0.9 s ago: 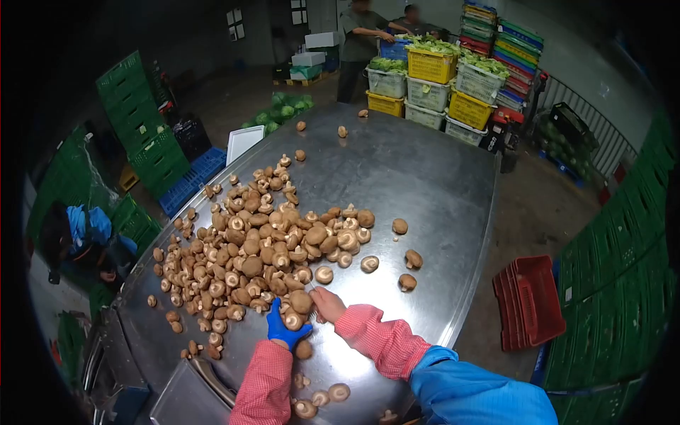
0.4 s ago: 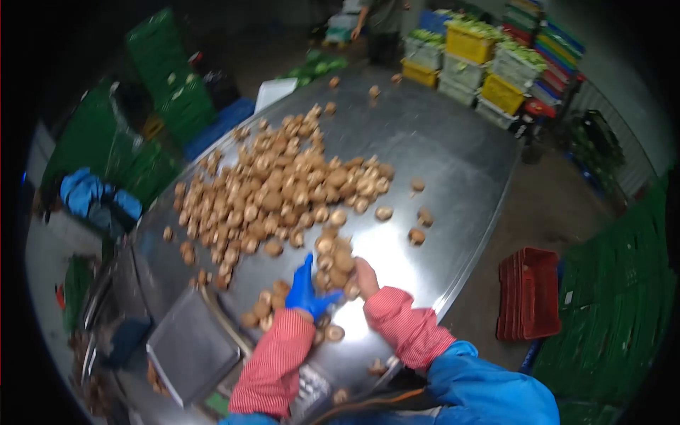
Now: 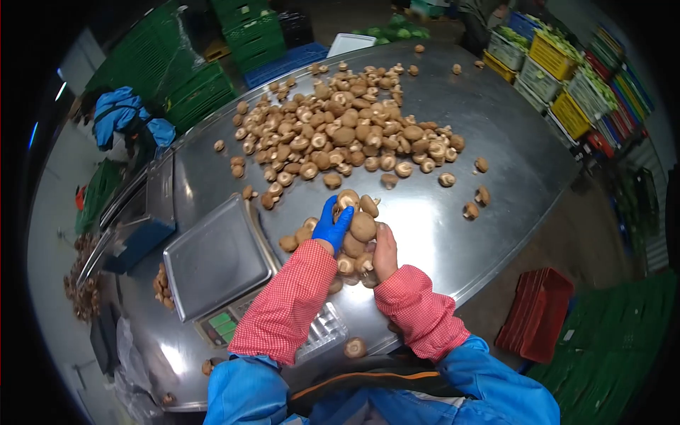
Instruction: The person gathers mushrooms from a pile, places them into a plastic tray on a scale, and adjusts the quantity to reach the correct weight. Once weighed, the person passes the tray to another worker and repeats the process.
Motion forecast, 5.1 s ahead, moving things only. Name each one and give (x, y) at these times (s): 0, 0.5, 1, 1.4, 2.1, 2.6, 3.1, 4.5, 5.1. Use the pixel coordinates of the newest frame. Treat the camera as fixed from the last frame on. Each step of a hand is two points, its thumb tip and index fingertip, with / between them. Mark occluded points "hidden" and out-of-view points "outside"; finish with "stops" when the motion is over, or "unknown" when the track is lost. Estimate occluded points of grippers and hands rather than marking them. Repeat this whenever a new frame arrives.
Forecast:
clear plastic tray of mushrooms: (356, 234) (242, 244) (228, 255) (228, 255) (205, 275) (143, 301) (147, 317) stops
clear plastic tray: (323, 327) (323, 327) (323, 327) (323, 327) (323, 327) (323, 327) (295, 338) (395, 245) (354, 236)
bunch of brown mushrooms: hidden (333, 250) (333, 250) (333, 250) (333, 250) (333, 250) (333, 250) (333, 250) (354, 236)
left hand: (346, 208)/(336, 197) (237, 226)/(234, 210) (180, 268)/(185, 269) (217, 292)/(213, 293) (194, 301)/(191, 294) (153, 325)/(151, 321) (148, 314)/(152, 310) (323, 289)/(319, 232) (366, 254)/(341, 224)
right hand: (381, 225)/(367, 226) (257, 259)/(260, 267) (310, 349)/(311, 344) (327, 358)/(326, 354) (326, 356)/(323, 353) (321, 359)/(318, 355) (287, 351)/(290, 347) (413, 260)/(414, 254) (382, 227)/(377, 231)

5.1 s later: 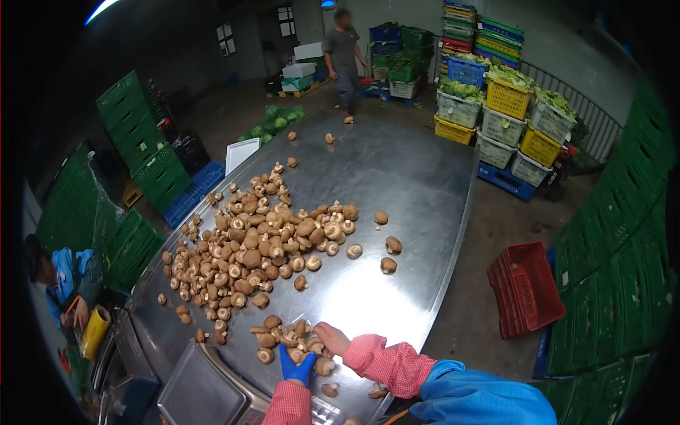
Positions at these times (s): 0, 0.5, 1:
clear plastic tray: (304, 342) (320, 349) (232, 375)
bunch of brown mushrooms: (301, 344) (317, 348) (228, 374)
left hand: (315, 358)/(281, 341) (279, 338)/(274, 336) (205, 362)/(197, 350)
right hand: (316, 330)/(315, 333) (327, 324)/(319, 331) (236, 368)/(240, 373)

